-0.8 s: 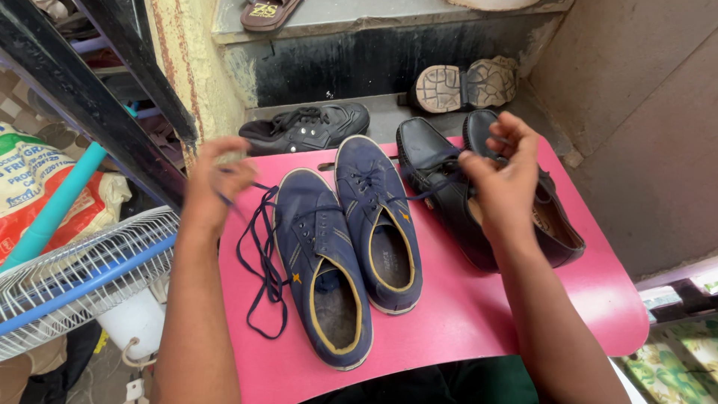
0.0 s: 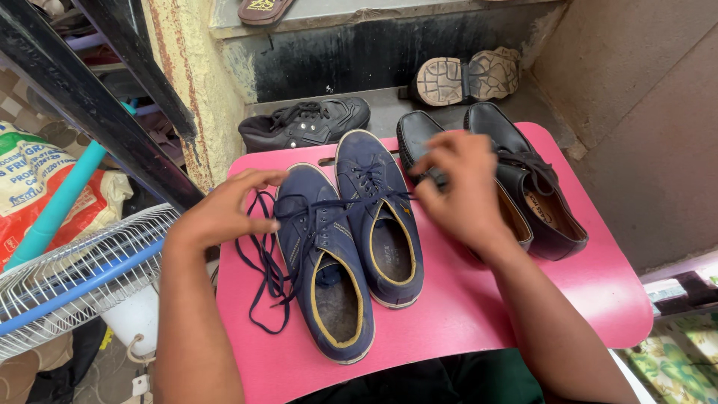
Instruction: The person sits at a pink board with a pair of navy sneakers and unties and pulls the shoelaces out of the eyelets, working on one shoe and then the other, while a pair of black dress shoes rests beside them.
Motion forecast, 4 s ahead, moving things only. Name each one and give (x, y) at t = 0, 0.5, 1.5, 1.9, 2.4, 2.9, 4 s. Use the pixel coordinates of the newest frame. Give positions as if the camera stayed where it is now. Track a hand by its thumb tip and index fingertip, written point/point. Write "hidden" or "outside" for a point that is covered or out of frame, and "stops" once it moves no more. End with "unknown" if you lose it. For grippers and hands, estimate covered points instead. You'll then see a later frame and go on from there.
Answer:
navy shoelace: (376, 199) (385, 194) (378, 183) (375, 189) (381, 192) (394, 174) (391, 188)
left hand: (277, 227)/(292, 177) (366, 203)/(365, 187) (363, 206)/(356, 176) (361, 209)/(365, 180) (361, 210)/(368, 190) (363, 210)/(368, 187) (370, 207)/(370, 189)
right hand: (428, 185)/(424, 173) (441, 173)/(433, 148) (392, 204)/(388, 175) (388, 203)/(377, 178) (399, 207)/(402, 210) (447, 164)/(443, 107) (388, 208)/(395, 190)

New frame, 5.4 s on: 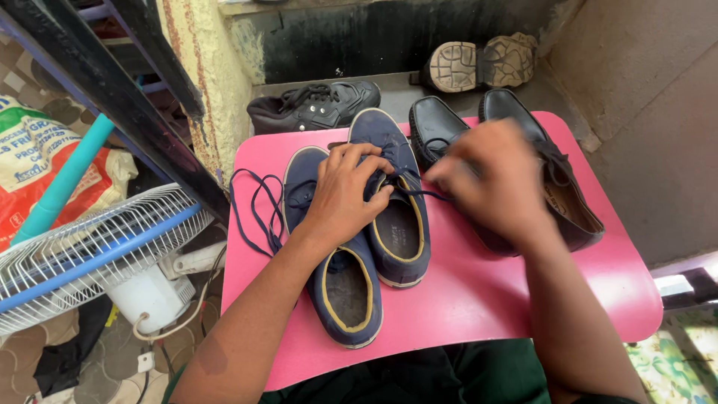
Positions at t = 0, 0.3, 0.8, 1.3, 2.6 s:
navy shoelace: (413, 189) (399, 178) (388, 176) (385, 171) (427, 205)
left hand: (388, 194)/(387, 172) (385, 193)/(389, 171) (382, 202)/(381, 158) (381, 200)/(376, 147) (382, 192)/(381, 147)
right hand: (444, 166)/(455, 159) (385, 251)/(401, 238) (391, 202)/(399, 188) (394, 198)/(401, 191) (534, 115)/(533, 120)

